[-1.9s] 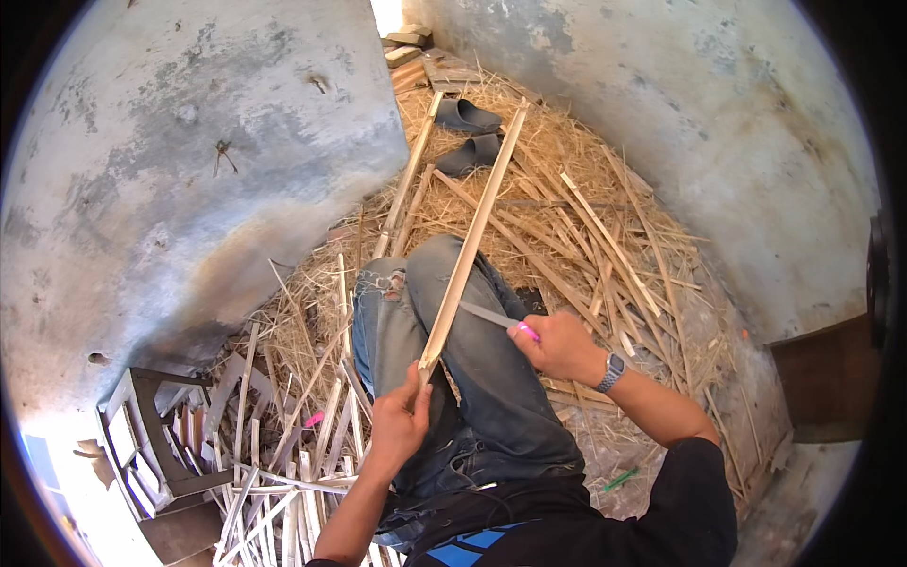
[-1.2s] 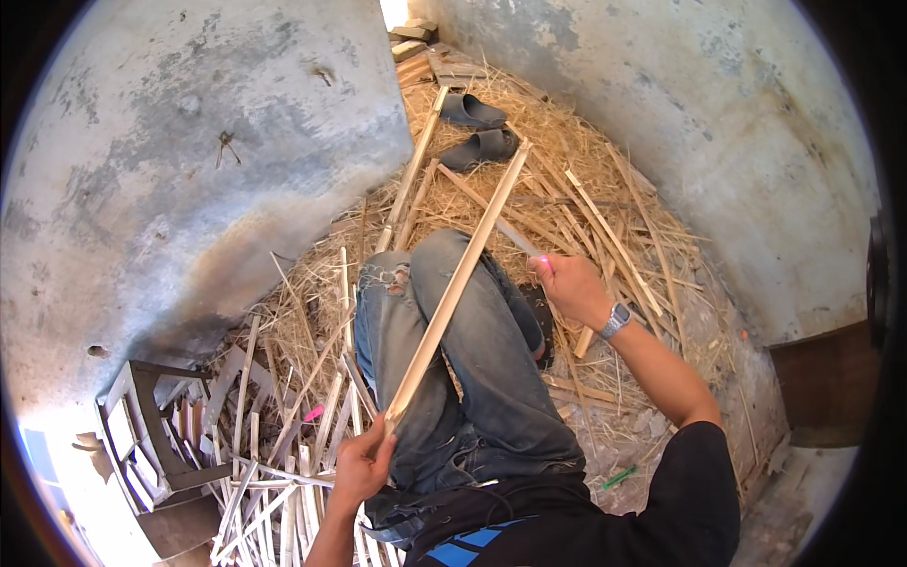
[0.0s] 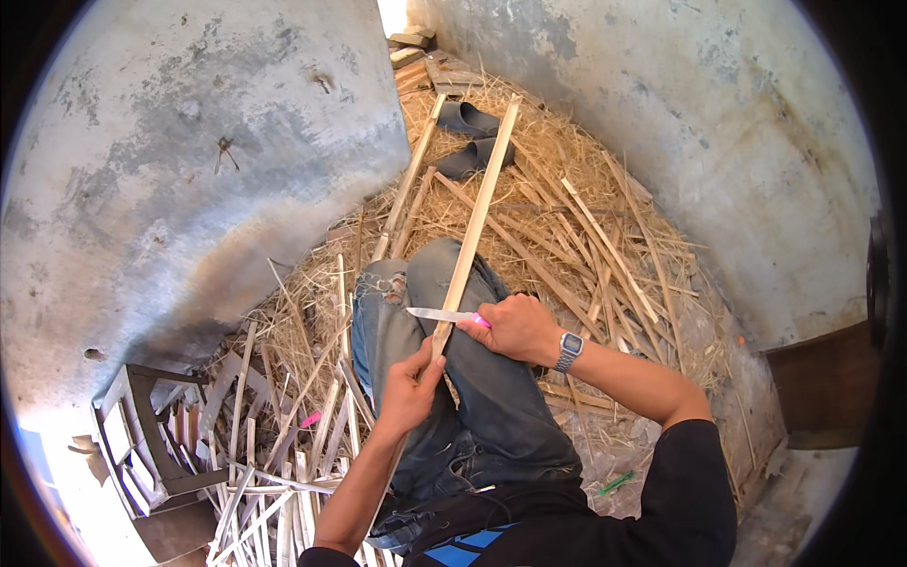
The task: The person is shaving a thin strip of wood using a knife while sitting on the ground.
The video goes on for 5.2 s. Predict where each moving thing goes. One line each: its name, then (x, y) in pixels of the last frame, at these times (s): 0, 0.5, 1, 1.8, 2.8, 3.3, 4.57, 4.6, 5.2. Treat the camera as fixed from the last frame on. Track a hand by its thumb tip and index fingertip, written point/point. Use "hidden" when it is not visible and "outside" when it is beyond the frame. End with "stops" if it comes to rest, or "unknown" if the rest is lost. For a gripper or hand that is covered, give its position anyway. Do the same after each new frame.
long thin wooden strip: (466, 258) (465, 291) (466, 289) (471, 301) (470, 296) (472, 279) (478, 269) stops
knife with pink handle: (462, 318) (521, 243) (508, 263) (574, 202) (506, 241) (464, 312) (497, 222) (501, 218) (486, 249)
left hand: (442, 360)/(440, 340) (425, 397)/(438, 385) (430, 382)/(444, 371) (406, 440)/(418, 434) (422, 419)/(429, 416) (454, 346)/(462, 340) (455, 352)/(452, 346) (456, 352)/(452, 347) (451, 355)/(441, 344)
right hand: (465, 321)/(496, 321) (518, 244)/(540, 270) (501, 269)/(524, 292) (570, 206)/(569, 227) (510, 245)/(518, 265) (477, 315)/(490, 329) (509, 236)/(512, 255) (512, 225)/(515, 244) (500, 254)/(511, 275)

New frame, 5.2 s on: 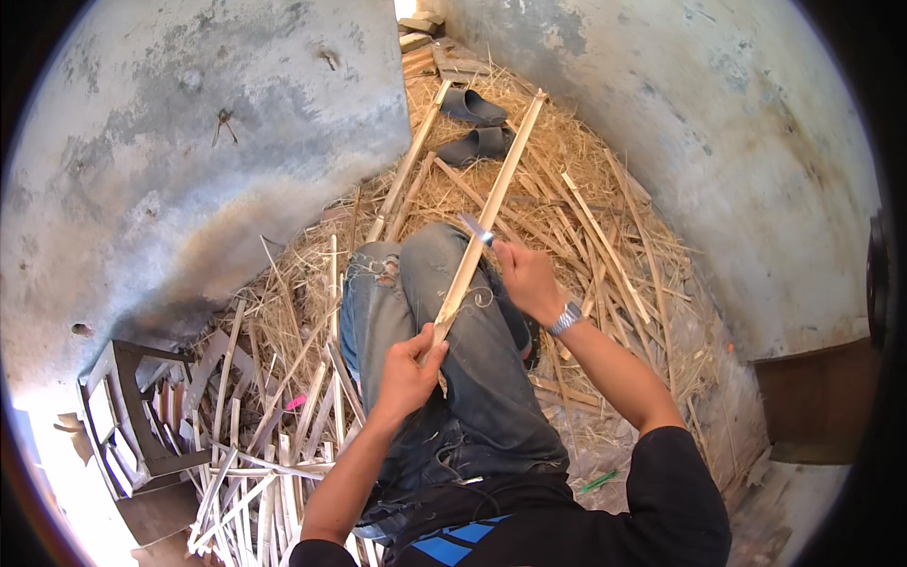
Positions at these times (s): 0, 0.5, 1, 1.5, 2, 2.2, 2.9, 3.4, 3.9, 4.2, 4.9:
long thin wooden strip: (472, 255) (477, 249) (475, 251) (470, 255) (469, 255) (471, 257) (484, 249) (461, 237) (472, 232) stops
knife with pink handle: (485, 237) (471, 269) (466, 279) (457, 279) (456, 280) (468, 289) (461, 283) (502, 307) (514, 232) (510, 238) (488, 299)
left hand: (443, 343)/(433, 331) (446, 343)/(438, 334) (448, 337)/(449, 325) (444, 329)/(452, 320) (447, 329)/(454, 320) (447, 327)/(456, 321) (456, 337)/(445, 321) (441, 321)/(439, 310) (443, 329)/(430, 311) stops
right hand: (498, 243)/(507, 264) (493, 265)/(488, 272) (479, 281)/(487, 299) (467, 279)/(484, 302) (472, 282)/(480, 301) (472, 284)/(484, 307) (453, 308)/(467, 309) (478, 322)/(487, 336) (523, 238)/(531, 255) (517, 246)/(530, 272) (501, 301)/(518, 326)

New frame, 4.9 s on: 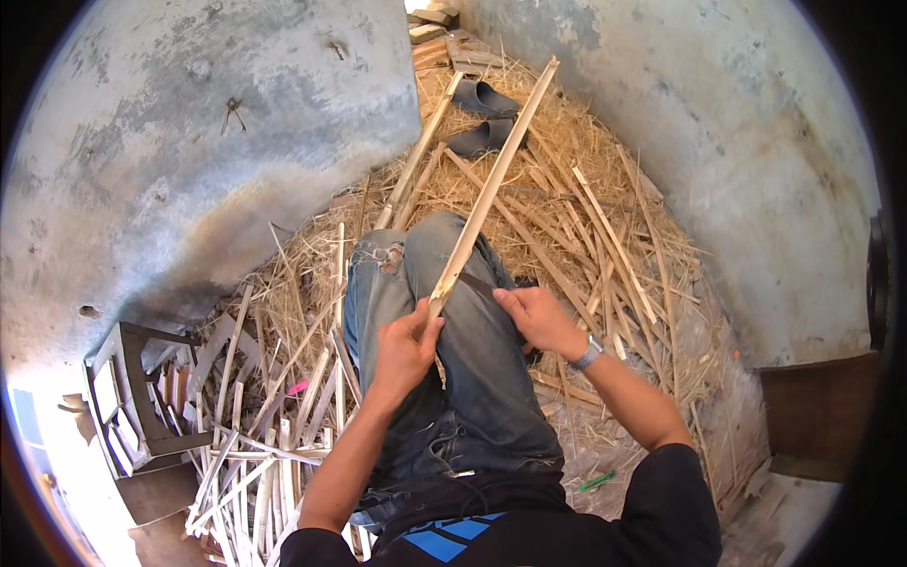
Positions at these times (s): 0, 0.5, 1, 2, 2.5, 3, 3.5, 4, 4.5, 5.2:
long thin wooden strip: (473, 227) (472, 228) (475, 220) (478, 225) (475, 230) (472, 243) (477, 235) (479, 239) (477, 247) (442, 308)
knife with pink handle: (488, 291) (478, 297) (492, 261) (451, 280) (524, 228) (494, 195) (473, 232) (501, 212) (455, 317) (523, 272)
left hand: (439, 323)/(431, 305) (440, 323)/(430, 302) (441, 327)/(426, 301) (437, 324)/(431, 298) (424, 324)/(438, 311) (427, 346)/(422, 330) (432, 334)/(429, 320) (436, 339)/(431, 324) (437, 341)/(432, 315) (396, 408)/(363, 358)
right hand: (500, 294)/(517, 319) (488, 298)/(510, 327) (479, 283)/(500, 300) (456, 300)/(458, 296) (530, 244)/(534, 270) (505, 200)/(515, 228) (488, 237)/(502, 264) (514, 218)/(520, 243) (470, 319)/(490, 336) (531, 286)/(522, 274)

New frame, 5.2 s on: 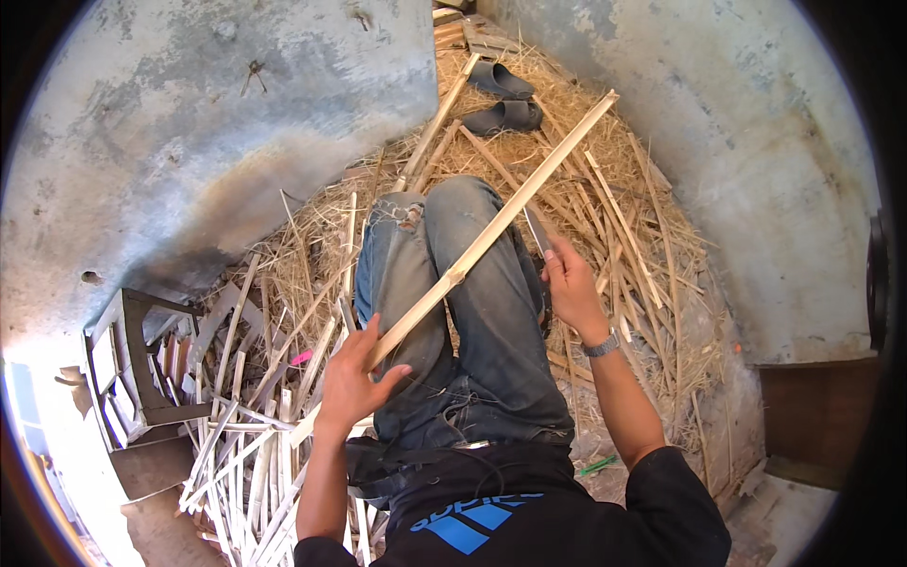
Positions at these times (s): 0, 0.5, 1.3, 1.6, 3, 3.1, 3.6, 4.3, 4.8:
long thin wooden strip: (461, 269) (437, 278) (437, 279) (436, 278) (455, 260) (455, 259) (469, 241) (472, 242) (459, 262)
knife with pink handle: (541, 238) (575, 206) (545, 216) (546, 219) (537, 208) (505, 233) (501, 235) (507, 261) (556, 214)
left hand: (408, 370)/(377, 317) (347, 380)/(338, 353) (346, 371)/(342, 343) (348, 370)/(343, 343) (380, 356)/(371, 329) (381, 356)/(373, 328) (408, 334)/(400, 306) (411, 335)/(399, 307) (382, 354)/(365, 331)
right hand: (549, 252)/(539, 241) (577, 216)/(575, 189) (551, 229)/(547, 200) (547, 229)/(544, 201) (537, 233)/(527, 209) (525, 251)/(513, 227) (517, 261)/(506, 233) (514, 266)/(499, 242) (541, 221)/(543, 214)

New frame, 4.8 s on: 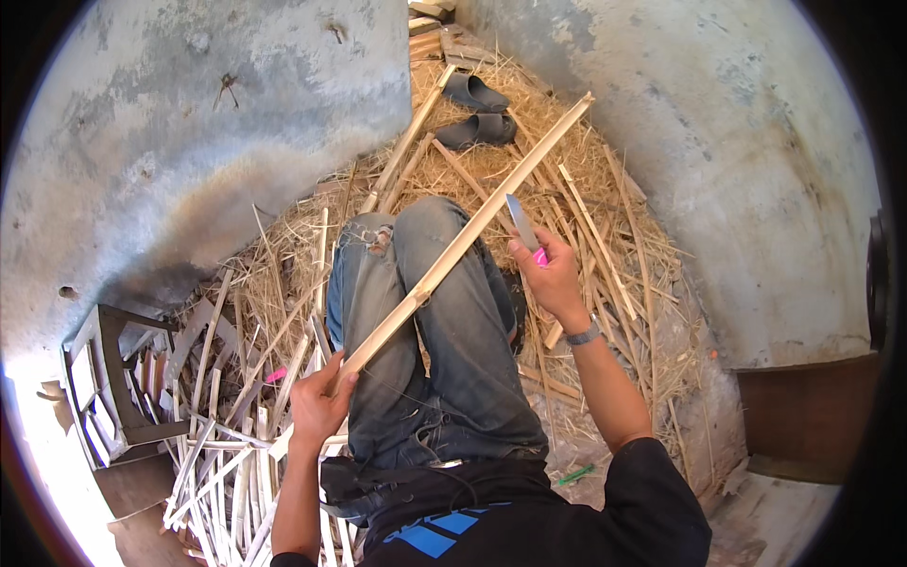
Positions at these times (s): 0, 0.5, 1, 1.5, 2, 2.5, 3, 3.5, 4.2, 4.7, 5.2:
long thin wooden strip: (429, 283) (417, 294) (450, 263) (465, 251) (440, 246) (424, 285) (447, 230) (438, 233) (425, 298) (432, 267) (408, 276)
knife with pink handle: (527, 235) (506, 222) (489, 264) (460, 288) (460, 240) (513, 183) (478, 257) (470, 260) (559, 181) (486, 259) (474, 239)
left hand: (354, 376)/(337, 353) (353, 372)/(330, 338) (420, 319)/(403, 280) (429, 328)/(420, 304) (392, 360)/(384, 340) (364, 409)/(354, 389) (417, 310)/(406, 285) (402, 335)/(390, 308) (366, 429)/(354, 408) (377, 387)/(368, 363) (354, 412)/(345, 387)
right hand: (512, 243)/(515, 235) (503, 236)/(494, 246) (490, 274)/(487, 274) (462, 293)/(490, 310) (461, 240)/(488, 261) (511, 179)/(530, 216) (478, 263)/(505, 280) (467, 270)/(501, 275) (556, 180)/(567, 215) (487, 268)/(513, 279) (477, 247)/(505, 257)

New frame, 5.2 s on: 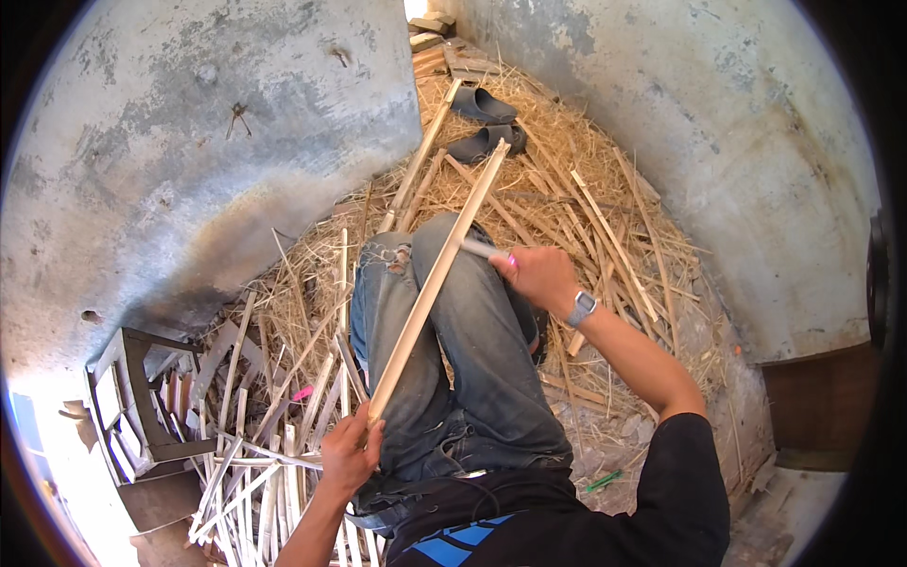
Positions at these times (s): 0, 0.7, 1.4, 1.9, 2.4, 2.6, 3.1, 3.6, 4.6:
long thin wooden strip: (429, 292) (438, 312) (425, 323) (419, 319) (417, 310) (418, 310) (418, 320) (428, 325) (424, 332)
knife with pink handle: (492, 252) (509, 280) (573, 218) (524, 220) (574, 183) (542, 203) (623, 160) (543, 184) (554, 190)
left hand: (380, 426)/(371, 403) (367, 449)/(358, 429) (363, 458)/(355, 441) (359, 456)/(352, 438) (351, 446)/(346, 429) (353, 444)/(347, 428) (356, 449)/(352, 433) (370, 397)/(347, 367) (397, 354)/(381, 296)
right hand: (495, 260)/(523, 268) (504, 290)/(535, 297) (567, 220)/(588, 248) (521, 227)/(549, 240) (569, 193)/(553, 220) (509, 210)/(519, 197) (591, 154)/(587, 164) (514, 200)/(519, 217) (525, 202)/(528, 219)

